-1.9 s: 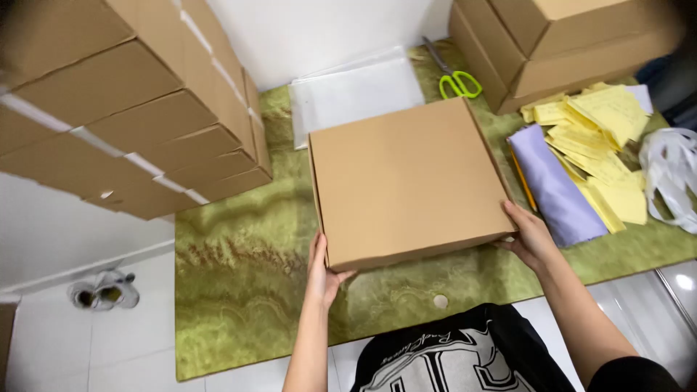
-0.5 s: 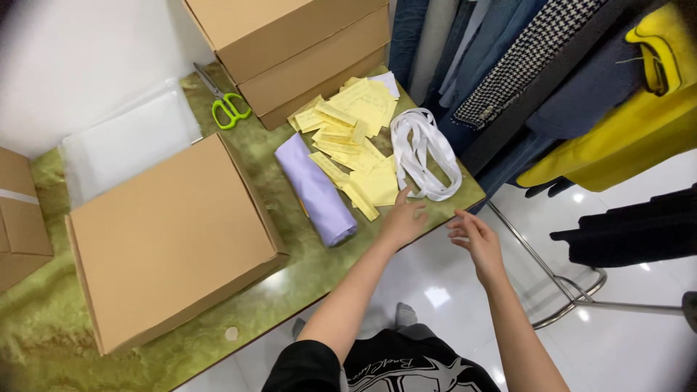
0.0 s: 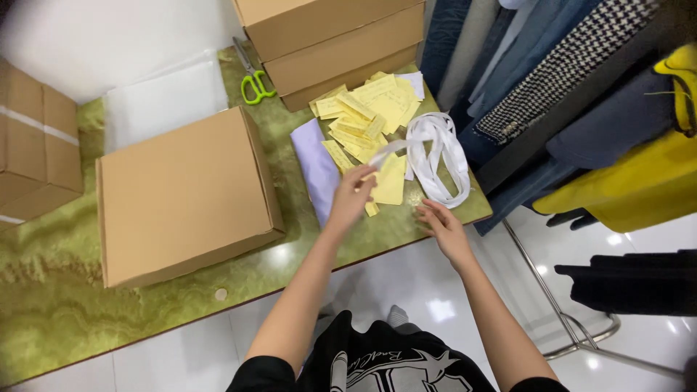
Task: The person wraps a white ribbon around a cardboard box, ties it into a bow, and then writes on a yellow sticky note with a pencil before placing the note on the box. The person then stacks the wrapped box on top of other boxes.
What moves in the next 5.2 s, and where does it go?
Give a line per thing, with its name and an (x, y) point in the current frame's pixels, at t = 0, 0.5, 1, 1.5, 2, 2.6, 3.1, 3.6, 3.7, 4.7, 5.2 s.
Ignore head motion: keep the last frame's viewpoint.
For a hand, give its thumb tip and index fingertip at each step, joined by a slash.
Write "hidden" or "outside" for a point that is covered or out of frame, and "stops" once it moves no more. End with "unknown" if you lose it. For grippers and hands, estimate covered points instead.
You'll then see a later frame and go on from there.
long white ribbon: (412, 146) (290, 203) (129, 301) (162, 344) (146, 373) outside outside (182, 314) (192, 282) (230, 288) (223, 279)
left hand: (373, 180)/(376, 168) (134, 192)/(143, 157) outside (129, 353)/(133, 331) outside outside (72, 374)/(120, 339) (175, 327)/(168, 320) (178, 340)/(172, 334) (195, 300)/(195, 314) (184, 307)/(181, 329)
right hand: (428, 213)/(423, 199) (361, 207)/(370, 177) (274, 224)/(276, 196) outside/(81, 359) (279, 265)/(279, 248) (178, 354)/(172, 349) (201, 321)/(192, 307) (186, 310)/(187, 306) (220, 250)/(220, 249) (221, 272)/(216, 268) (226, 269)/(232, 267)

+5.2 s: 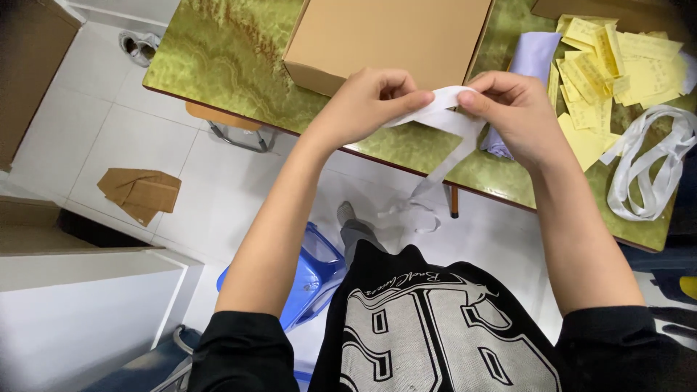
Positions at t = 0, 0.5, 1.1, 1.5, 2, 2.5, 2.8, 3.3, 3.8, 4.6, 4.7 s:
long white ribbon: (446, 107) (443, 109) (440, 109) (416, 119) (425, 104) (455, 79) (428, 25) (390, 34) (370, 34) (389, 22) (392, 30)
left hand: (431, 97)/(408, 116) (389, 128)/(382, 141) (387, 110)/(376, 141) (416, 91)/(408, 112) (417, 84)/(404, 105) (381, 67)/(387, 70) (411, 11)/(409, 44) (308, 17)/(302, 29) (289, 2)/(276, 13) outside outside/(303, 6)
right hand: (459, 98)/(462, 102) (503, 88)/(502, 100) (503, 91)/(502, 101) (453, 69)/(434, 81) (429, 90)/(451, 117) (468, 60)/(470, 78) (444, 13)/(440, 33) (487, 44)/(486, 66) (462, 62)/(462, 72) (486, 49)/(484, 56) (486, 55)/(483, 65)

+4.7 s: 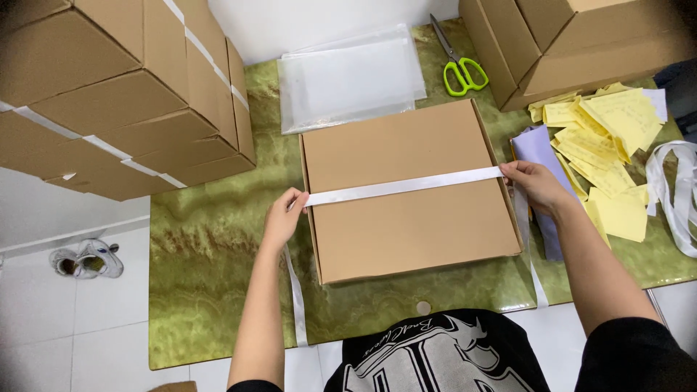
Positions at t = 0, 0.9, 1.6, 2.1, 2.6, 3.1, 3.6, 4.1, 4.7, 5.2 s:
flat brown cardboard box: (406, 189) (407, 198) (422, 166) (427, 155) stops
long white ribbon: (404, 186) (402, 187) (297, 260) (300, 250) (319, 253) (379, 227) (415, 225) (418, 233) (405, 228) (417, 238)
left hand: (307, 196)/(307, 207) (299, 204)/(305, 214) (274, 205)/(282, 197) (278, 196)/(281, 208) (295, 220)/(305, 221) (380, 226)/(381, 222) (424, 222)/(417, 228) (417, 226)/(416, 229) (415, 241)/(416, 231) (398, 240)/(409, 223)
right hand: (498, 166)/(498, 172) (496, 168)/(491, 170) (524, 172)/(538, 173) (520, 161)/(536, 166) (517, 184)/(513, 195) (434, 221)/(429, 217) (412, 221)/(413, 231) (437, 230)/(440, 222) (408, 230)/(410, 226) (426, 244)/(417, 243)

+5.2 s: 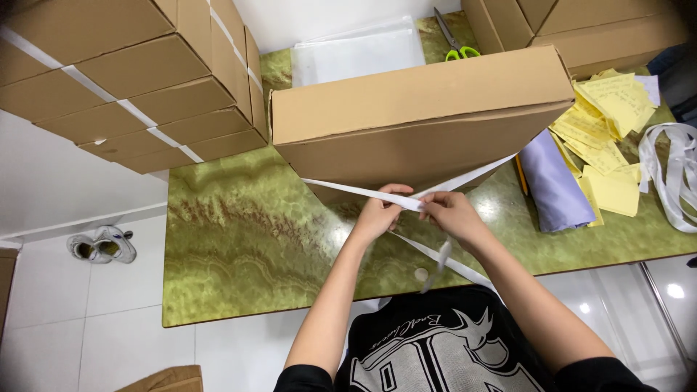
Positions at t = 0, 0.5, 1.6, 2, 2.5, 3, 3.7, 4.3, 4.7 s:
flat brown cardboard box: (418, 126) (418, 126) (418, 126) (418, 126) (418, 126) (418, 126) (418, 126) (421, 122) (410, 108)
long white ribbon: (416, 204) (409, 210) (414, 193) (417, 193) (427, 191) (423, 175) (414, 166) (410, 167) (405, 161)
left hand: (399, 207)/(409, 192) (394, 226)/(411, 219) outside/(390, 0) (430, 101)/(411, 150) (437, 132)/(429, 140) (425, 95)/(413, 105) (409, 82)/(397, 63) (441, 134)/(417, 61) (421, 99)/(399, 32)
right hand: (424, 206)/(416, 207) (415, 205)/(417, 201) (422, 205)/(439, 218) (428, 203)/(436, 212) (423, 201)/(426, 213) (426, 195)/(421, 198) (406, 184)/(398, 189) (402, 177)/(394, 182) (402, 195)/(394, 200)

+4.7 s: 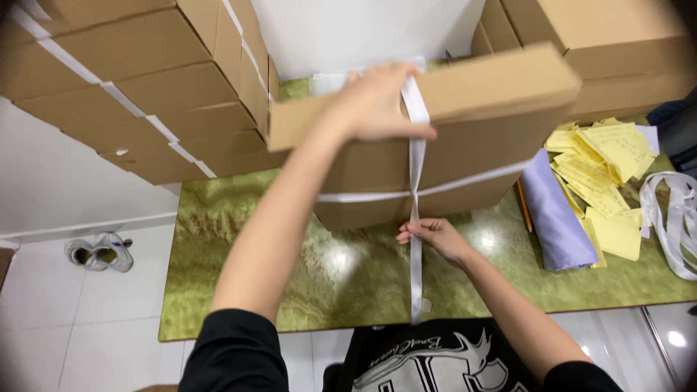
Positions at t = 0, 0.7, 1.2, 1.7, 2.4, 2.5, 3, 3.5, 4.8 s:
flat brown cardboard box: (423, 144) (408, 132) (420, 163) (423, 227) (401, 232) (401, 225) (399, 208) stops
long white ribbon: (415, 193) (401, 180) (402, 210) (373, 278) (387, 196) (390, 199) (397, 206) (402, 208) (401, 194)
left hand: (435, 138)/(417, 76) (408, 92)/(376, 75) (379, 103)/(371, 109) (366, 215)/(393, 120) (393, 288)/(392, 222) (396, 292)/(401, 239) (411, 274)/(419, 263) (413, 278)/(409, 258) (398, 215)/(394, 193)
right hand: (409, 225)/(401, 228) (416, 232)/(405, 230) (412, 225)/(416, 223) (416, 177)/(407, 173) (418, 98)/(403, 87) (411, 102)/(397, 91) (401, 220)/(388, 199) (425, 258)/(412, 241) (384, 84)/(378, 82)

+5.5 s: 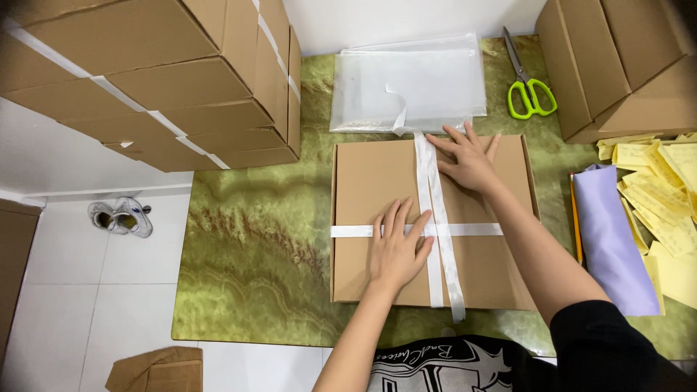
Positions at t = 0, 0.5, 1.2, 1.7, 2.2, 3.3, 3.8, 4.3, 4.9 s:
long white ribbon: (436, 223) (435, 222) (436, 228) (440, 235) (445, 242) (442, 248) (442, 249) (441, 243) (442, 249)
right hand: (434, 164)/(429, 139) (436, 148)/(429, 144) (443, 154)/(434, 151) (452, 162)/(438, 165) (462, 196)/(463, 178) (504, 317)/(497, 308) (437, 193)/(442, 176) (426, 130)/(429, 134) (464, 165)/(458, 150)

